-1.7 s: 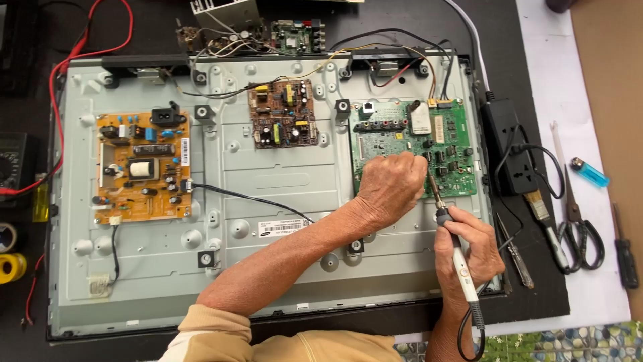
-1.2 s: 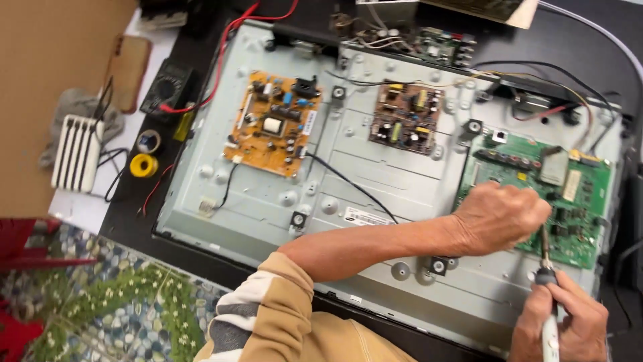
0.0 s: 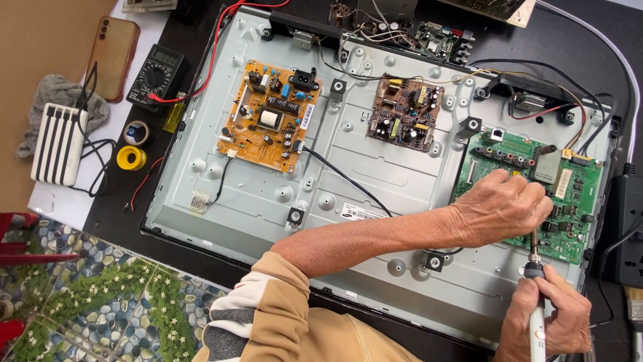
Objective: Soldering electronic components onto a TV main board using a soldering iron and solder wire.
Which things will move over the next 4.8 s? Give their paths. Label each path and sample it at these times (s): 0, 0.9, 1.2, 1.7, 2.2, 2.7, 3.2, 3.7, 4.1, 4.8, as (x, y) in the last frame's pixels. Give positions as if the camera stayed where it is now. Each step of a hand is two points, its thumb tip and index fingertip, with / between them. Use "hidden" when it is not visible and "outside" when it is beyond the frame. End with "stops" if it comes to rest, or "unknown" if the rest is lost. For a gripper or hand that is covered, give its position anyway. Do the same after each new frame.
white and grey soldering iron: (537, 307) (539, 319) (572, 340) (535, 231) (502, 221) (506, 235) (498, 236) (491, 252) (492, 242) (463, 236)
thin solder wire: hidden hidden hidden (423, 187) (429, 198) (426, 217) (425, 220) (416, 225) (417, 220) (406, 244)
left hand: (527, 191)/(525, 210) (546, 235)/(538, 257) (467, 232)/(473, 224) (404, 189)/(396, 199) (410, 198)/(399, 208) (406, 214)/(399, 221) (397, 225)/(400, 217) (390, 218)/(385, 223) (390, 218)/(389, 221) (390, 255)/(396, 251)
right hand: (533, 277)/(540, 283) (538, 289)/(543, 293) (606, 349)/(579, 321) (491, 199)/(484, 187) (450, 190)/(455, 191) (450, 208)/(458, 215) (455, 213)/(455, 221) (443, 224)/(450, 235) (453, 215)/(453, 225) (416, 226)/(417, 232)

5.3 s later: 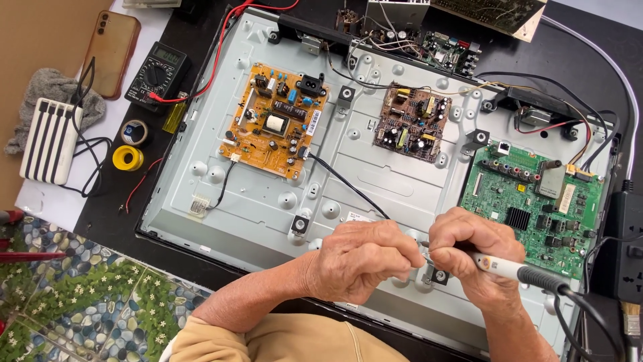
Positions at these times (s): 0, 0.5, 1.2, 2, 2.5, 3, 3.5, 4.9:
white and grey soldering iron: (481, 261) (475, 263) (478, 259) (474, 262) (499, 267) (466, 256) (465, 284) (444, 290)
thin solder wire: (426, 259) (420, 256) (426, 260) (422, 258) (420, 256) (414, 238) (410, 238) (395, 241)
left hand: (397, 269)/(404, 271) (406, 256)/(402, 251) (408, 263)/(415, 260) (408, 270)/(408, 264) (390, 250)/(388, 249) (409, 238)/(408, 237) (406, 239)/(409, 236) (383, 228)/(385, 232)
right hand: (434, 251)/(438, 254) (431, 245)/(434, 249) (438, 244)/(436, 248) (430, 245)/(431, 248) (451, 251)/(451, 254) (416, 234)/(420, 235) (417, 236)/(417, 235) (405, 244)/(406, 243)

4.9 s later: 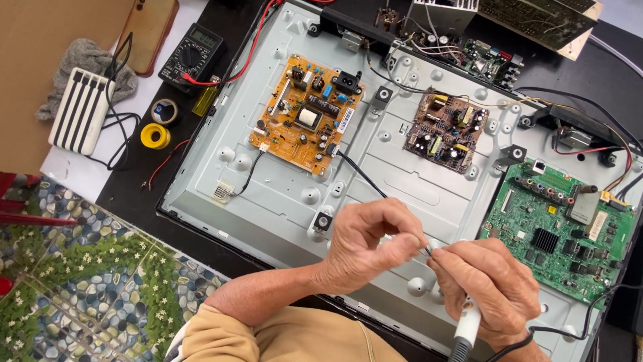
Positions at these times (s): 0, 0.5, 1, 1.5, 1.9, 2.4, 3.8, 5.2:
white and grey soldering iron: (472, 307) (507, 288) (504, 280) (502, 283) (490, 301) (479, 309) (479, 316) (478, 310)
thin solder wire: (427, 251) hidden hidden hidden hidden (423, 276) (422, 280) (429, 269)
left hand: (418, 237)/(419, 241) (138, 191)/(132, 197) (96, 256)/(79, 260) (231, 328)/(218, 304) (397, 275)/(402, 242) (415, 278)/(424, 277) (413, 279)/(417, 280) (410, 261)/(411, 268)
right hand: (435, 255)/(436, 254) (470, 239)/(474, 240) (464, 238)/(473, 238) (461, 233)/(469, 232) (439, 262)/(446, 256) (428, 273)/(427, 268) (435, 281)/(429, 274) (443, 272)/(438, 272)

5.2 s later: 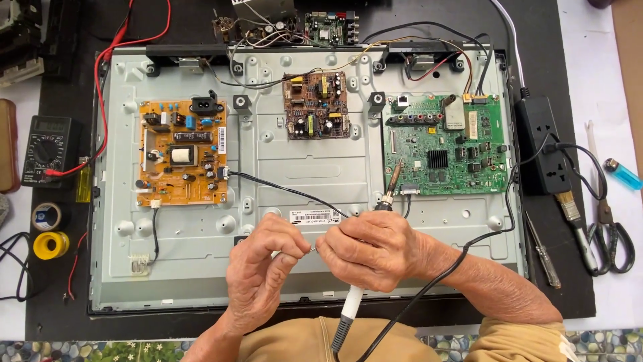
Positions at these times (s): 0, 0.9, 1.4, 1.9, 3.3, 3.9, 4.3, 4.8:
white and grey soldering iron: (366, 261) (413, 247) (513, 189) (509, 181) (463, 212) (462, 213) stops
thin solder wire: (312, 248) (322, 224) (366, 187) (398, 174) (392, 160) stops
left hand: (289, 252)/(299, 256) (294, 230)/(298, 229) (344, 178)/(351, 181) (388, 169)/(388, 167) (382, 161)/(382, 162) (377, 163)/(376, 163) stops
right hand: (323, 245)/(324, 246) (369, 225)/(357, 212) (567, 189)/(473, 161) (472, 164)/(481, 156) (433, 192)/(444, 185) (432, 195)/(442, 187) stops

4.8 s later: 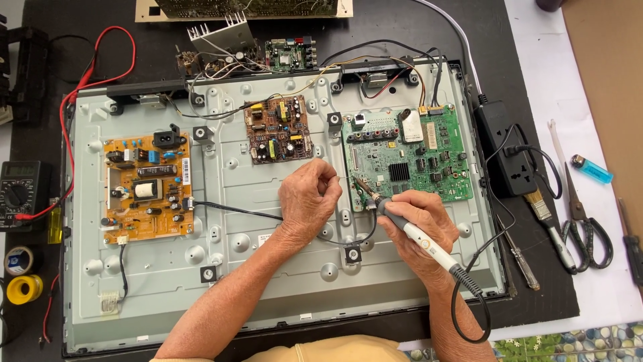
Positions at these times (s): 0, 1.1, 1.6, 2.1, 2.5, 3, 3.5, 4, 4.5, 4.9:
white and grey soldering iron: (408, 228) (405, 224) (403, 223) (401, 226) (401, 225) (478, 227) (466, 208) (486, 215) (464, 220) (462, 219)
thin solder wire: (345, 178) (344, 170) (345, 171) (346, 172) (345, 173) (351, 183) (395, 165) (394, 181) (384, 180) (385, 180)
left hand: (335, 178)/(331, 180) (335, 173)/(331, 176) (337, 173)/(332, 178) (339, 177)/(334, 181) (339, 176)/(334, 181) (343, 179)/(340, 185) (386, 167)/(385, 169) (382, 185)/(380, 185) (373, 184)/(371, 183) (373, 184)/(371, 183)
right hand: (380, 212)/(388, 204) (376, 208)/(386, 200) (375, 207)/(384, 199) (376, 211)/(382, 201) (373, 210)/(382, 201) (440, 208)/(456, 198) (433, 188)/(448, 178) (455, 198)/(461, 193) (431, 204)/(441, 197) (431, 205)/(440, 197)

